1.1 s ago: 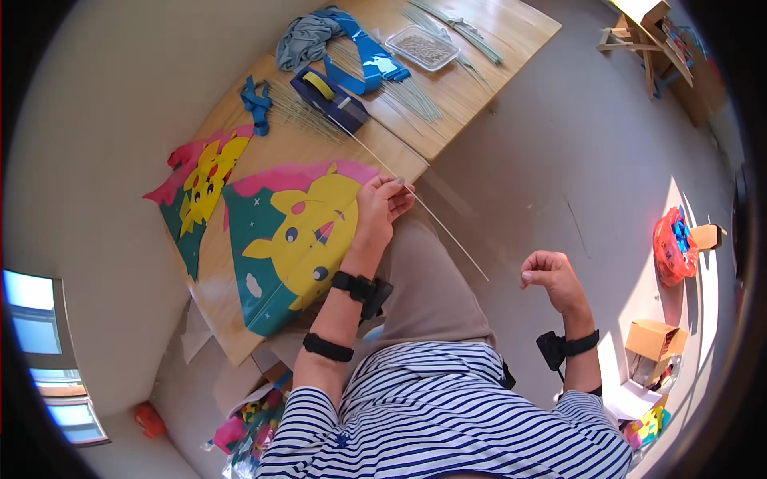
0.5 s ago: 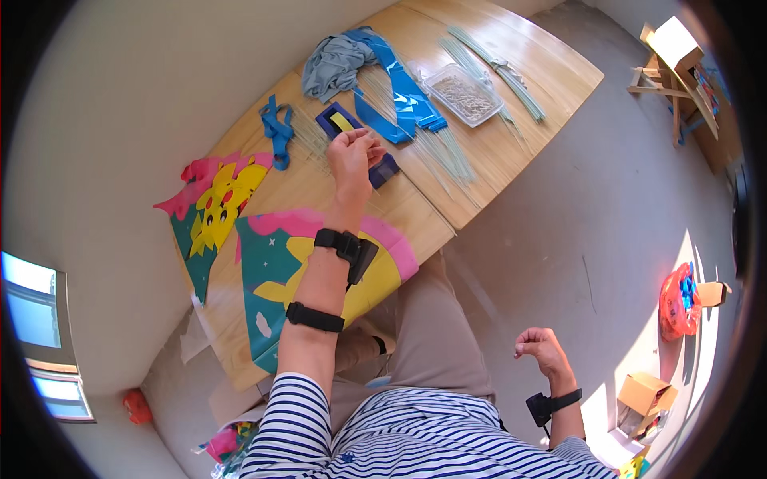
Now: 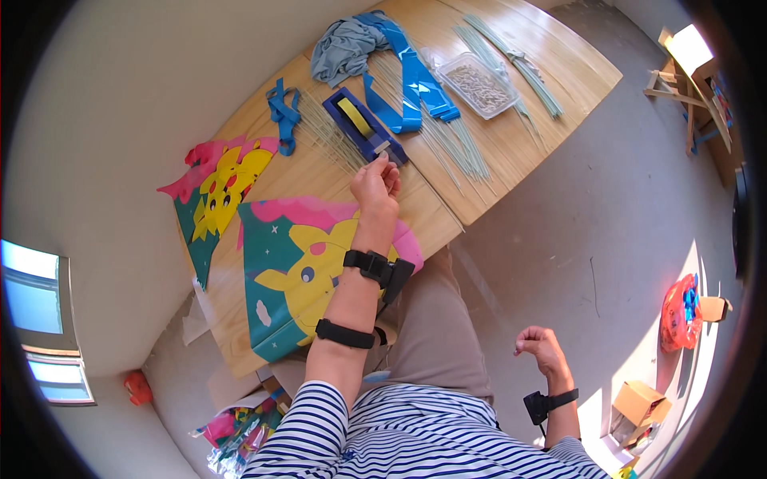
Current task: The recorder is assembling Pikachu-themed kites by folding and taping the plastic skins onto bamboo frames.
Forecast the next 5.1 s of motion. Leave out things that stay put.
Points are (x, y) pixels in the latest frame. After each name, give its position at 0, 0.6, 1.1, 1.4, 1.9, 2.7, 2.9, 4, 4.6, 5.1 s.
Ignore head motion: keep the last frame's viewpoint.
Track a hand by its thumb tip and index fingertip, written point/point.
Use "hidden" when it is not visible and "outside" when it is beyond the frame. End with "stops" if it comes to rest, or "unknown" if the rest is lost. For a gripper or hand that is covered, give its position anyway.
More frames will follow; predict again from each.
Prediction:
strip of clear tape: (460, 260) (464, 259) (466, 267) (411, 294) (324, 342) (286, 354) (282, 349) (312, 310) stops
left hand: (383, 153)/(379, 159) (392, 149)/(389, 156) (382, 167)/(378, 171) (272, 247)/(272, 226) (201, 358)/(198, 357) (202, 380)/(196, 377) (201, 378)/(198, 376) (243, 349)/(239, 347) (254, 347)/(246, 346) (256, 344)/(248, 344)
right hand: (518, 345)/(518, 345) (516, 339)/(516, 340) (523, 346)/(524, 344) (516, 334)/(516, 327) (483, 305)/(481, 300) (431, 262)/(430, 254) (428, 251)/(427, 246) (402, 223)/(403, 219) (405, 225)/(407, 225) (405, 227)/(407, 227)

